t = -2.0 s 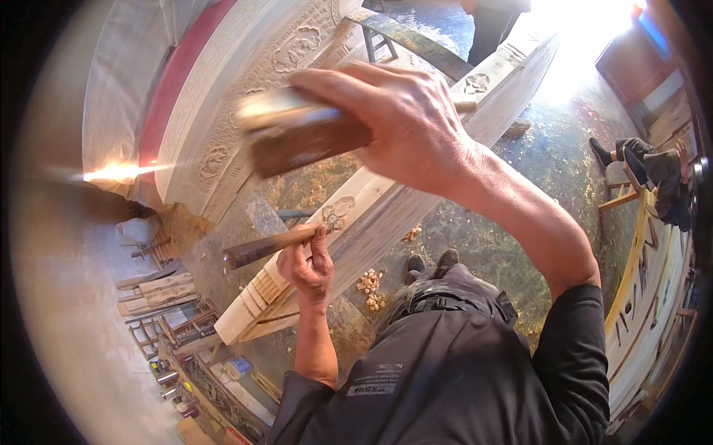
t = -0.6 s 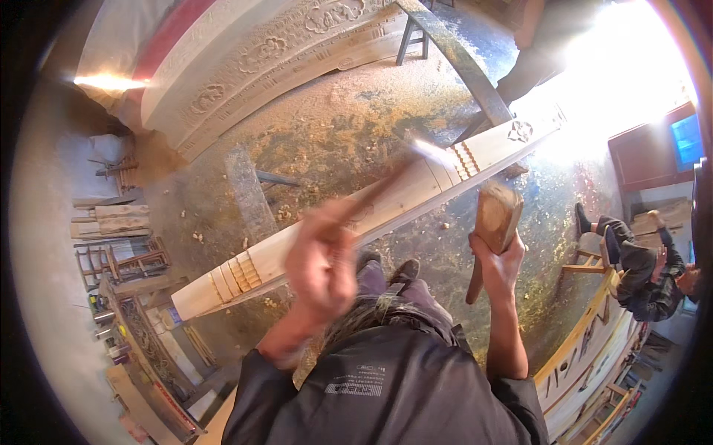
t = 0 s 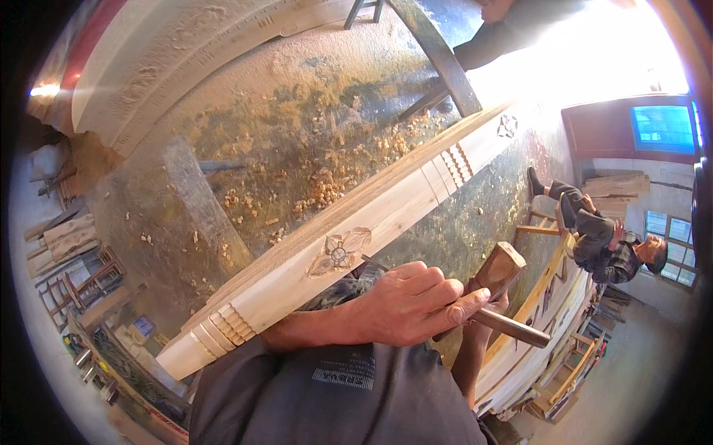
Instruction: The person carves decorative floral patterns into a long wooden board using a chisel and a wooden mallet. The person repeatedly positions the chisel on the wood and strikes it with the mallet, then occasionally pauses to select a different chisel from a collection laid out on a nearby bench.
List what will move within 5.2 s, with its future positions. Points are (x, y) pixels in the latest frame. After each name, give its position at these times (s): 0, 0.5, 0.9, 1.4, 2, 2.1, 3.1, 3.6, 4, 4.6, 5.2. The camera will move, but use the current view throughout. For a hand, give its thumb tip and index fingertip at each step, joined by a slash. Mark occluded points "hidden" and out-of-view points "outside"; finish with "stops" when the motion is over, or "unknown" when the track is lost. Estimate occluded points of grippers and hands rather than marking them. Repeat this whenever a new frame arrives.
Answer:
wooden mallet: (494, 276) (489, 267) (488, 269) (492, 270) (603, 288) (623, 302) (592, 317) (598, 283) (553, 255) (394, 274) (398, 284)
narrow dark-handled chisel: (474, 311) (469, 293) (471, 291) (470, 295) (462, 286) (462, 286) (463, 276) (388, 231) (392, 186) (443, 212) (367, 214)
left hand: (454, 310)/(483, 292) (452, 297)/(469, 271) (450, 293)/(468, 270) (451, 292)/(464, 274) (443, 291)/(441, 265) (442, 289)/(440, 264) (455, 278)/(456, 255) (396, 253)/(382, 217) (399, 232)/(388, 196) (432, 228)/(410, 220) (344, 234)/(342, 217)
right hand: (474, 280)/(484, 275) (469, 273)/(480, 269) (470, 274)/(481, 270) (470, 278)/(484, 270) (618, 307)/(658, 290) (614, 288)/(657, 282) (553, 299)/(602, 293) (564, 281)/(645, 258) (526, 264)/(592, 238) (391, 289)/(399, 277) (392, 297)/(400, 288)

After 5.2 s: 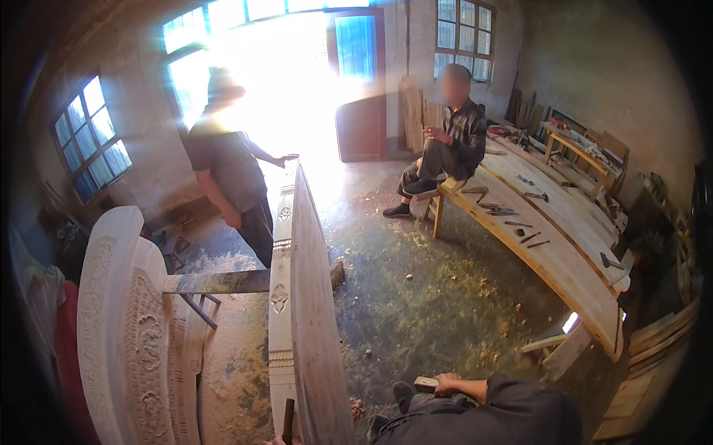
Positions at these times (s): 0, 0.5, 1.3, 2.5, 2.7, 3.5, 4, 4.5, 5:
wooden mallet: (429, 385) (413, 379) (421, 381) (377, 346) (386, 364) (431, 341) (461, 304) (477, 273) (508, 272)
narrow dark-handled chisel: (289, 423) (305, 414) (277, 410) (363, 393) (386, 387) (442, 282) (460, 250) (461, 203) (494, 219)
left hand: (294, 439)/(282, 435) (302, 433)/(290, 432) (276, 432)/(271, 437) (354, 410)/(349, 408) (366, 403)/(363, 402) (418, 319)/(412, 316) (444, 305)/(445, 297) (449, 246)/(446, 246) (469, 249)/(465, 248)
right hand: (437, 394)/(436, 383) (419, 389)/(419, 378) (428, 391)/(428, 381) (387, 363)/(384, 355) (400, 378)/(395, 376) (447, 355)/(435, 351) (467, 318)/(456, 307) (474, 280)/(474, 270) (505, 273)/(507, 278)

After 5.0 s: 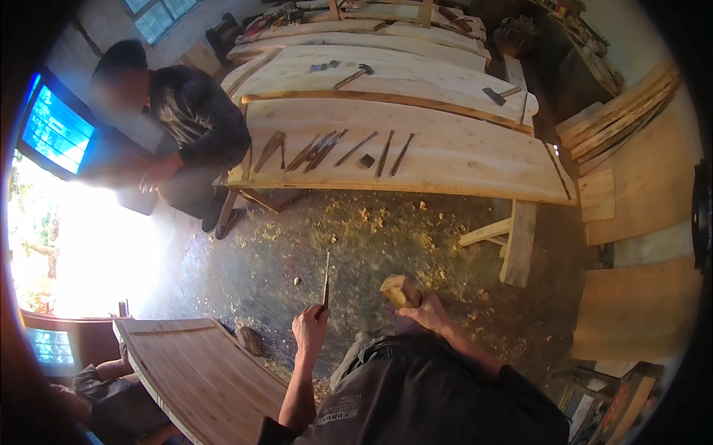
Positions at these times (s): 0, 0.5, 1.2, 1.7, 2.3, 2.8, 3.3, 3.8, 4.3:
wooden mallet: (402, 295) (478, 239) (480, 220) (473, 202) stops
narrow dark-handled chisel: (325, 289) (349, 201) (363, 151) stops
long wood-handled gouge: (324, 151) (324, 151) (324, 151) (324, 151) (324, 151) (337, 153) (349, 152) stops
short slim chisel: hidden hidden (323, 150) (323, 150) (323, 150) (332, 146) (341, 146) stops
left hand: (328, 311)/(323, 309) (347, 222)/(343, 223) (358, 174)/(355, 173) (354, 168)/(353, 165) (319, 167)/(313, 159) (334, 169)/(329, 164) (339, 166)/(338, 164) (344, 168)/(341, 169) (332, 160)/(326, 162)
right hand: (400, 311)/(406, 300) (470, 237)/(471, 238) (474, 218)/(478, 221) (467, 200)/(470, 205) stops

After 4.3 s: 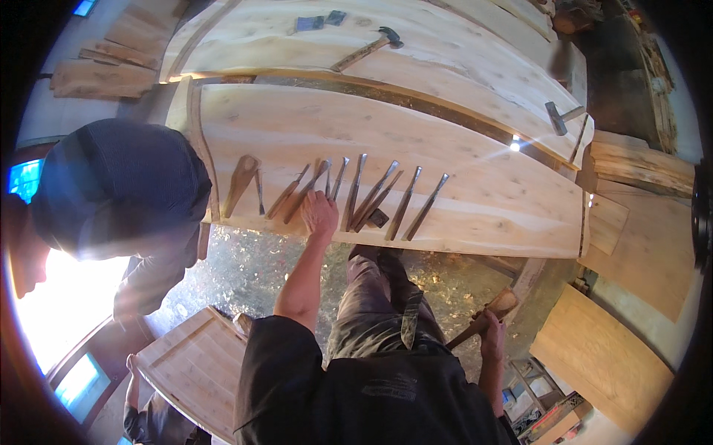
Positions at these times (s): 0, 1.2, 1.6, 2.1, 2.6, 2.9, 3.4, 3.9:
wooden mallet: (495, 310) (492, 312) (492, 316) (489, 314) (500, 294) (505, 254) (476, 232) (442, 279)
long wood-handled gouge: (354, 192) (354, 192) (354, 192) (354, 192) (357, 190) (336, 220) (360, 319) (352, 389)
wide-bladed wood-handled chisel: (305, 192) (330, 188) stops
fine-tipped wood-handled chisel: (286, 192) (323, 185) (323, 194) (323, 194) (323, 194) (323, 194) (323, 194) hidden
left hand: (329, 199)/(321, 198) (328, 202)/(325, 197) (339, 228)/(336, 221) (352, 239)/(353, 236) (361, 231)/(362, 227) (330, 262)/(329, 243) (357, 344)/(355, 328) (356, 409)/(345, 407)
right hand: (489, 311)/(485, 309) (488, 314)/(484, 311) (488, 315)/(482, 313) (485, 313)/(482, 311) (499, 291)/(495, 285) (505, 250)/(498, 246) (440, 236)/(436, 237) (387, 289)/(389, 287)

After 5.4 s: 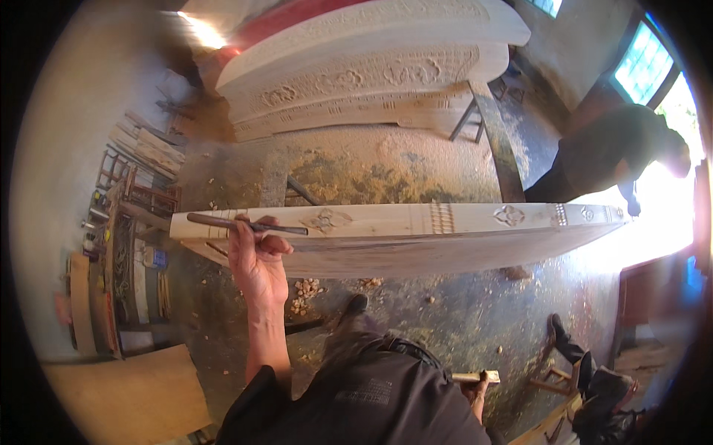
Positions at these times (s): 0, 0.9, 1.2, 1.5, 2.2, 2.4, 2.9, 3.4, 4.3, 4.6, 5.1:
wooden mallet: (477, 377) (434, 356) (396, 389) (383, 383) (367, 394) (368, 389) (392, 365) (397, 212) (324, 122) (313, 123) (361, 116)
long wood-handled gouge: (247, 225) (289, 144) (298, 161) (292, 158) (278, 161) (272, 165) (261, 173) (294, 166) (309, 165) (312, 172) (300, 145)
left hand: (238, 226)/(246, 213) (303, 169)/(303, 162) (311, 188)/(314, 178) (308, 184)/(312, 176) (305, 198)/(309, 187) (304, 200)/(308, 189) (305, 209)/(308, 194) (319, 209)/(319, 203) (322, 206)/(323, 201) (318, 205)/(318, 200) (317, 191)/(318, 190)
right hand: (486, 370)/(478, 370) (436, 352)/(432, 352) (402, 381)/(395, 383) (387, 376)/(382, 377) (376, 388)/(370, 387) (377, 385)/(371, 383) (390, 357)/(388, 361) (397, 230)/(436, 201) (359, 125)/(349, 92) (333, 121)/(339, 96) (389, 138)/(399, 90)

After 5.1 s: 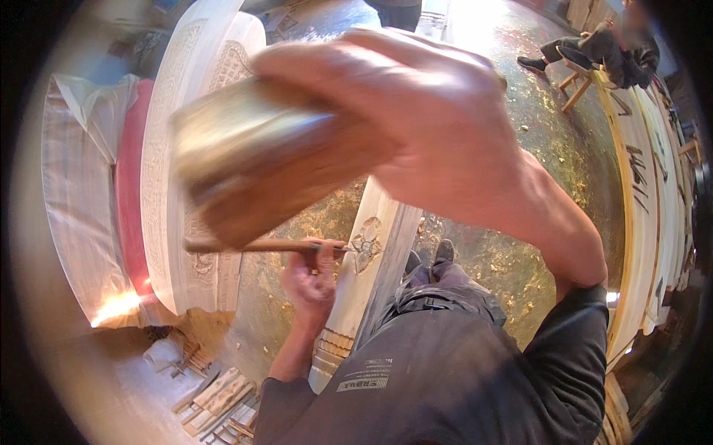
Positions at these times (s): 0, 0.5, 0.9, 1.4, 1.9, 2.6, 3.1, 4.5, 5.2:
wooden mallet: (284, 150) (447, 153) (448, 157) (438, 163) (436, 168) (399, 107) (324, 97) (516, 148) (511, 174)
long wood-handled gouge: (271, 246) (268, 242) (268, 255) (271, 259) (274, 262) (320, 184) (312, 191) (282, 208) (297, 192)
left hand: (329, 244)/(328, 243) (326, 250)/(306, 230) (329, 254)/(305, 235) (334, 254)/(315, 240) (334, 254)/(320, 241) (345, 236)/(342, 222) (334, 237)/(336, 228) (343, 236)/(334, 227) (350, 234)/(341, 223)
right hand: (323, 128)/(277, 83) (443, 175)/(442, 123) (441, 182)/(444, 127) (437, 184)/(432, 132) (430, 193)/(431, 138) (409, 142)/(405, 75) (373, 87)/(319, 65) (501, 177)/(512, 146) (497, 201)/(506, 170)

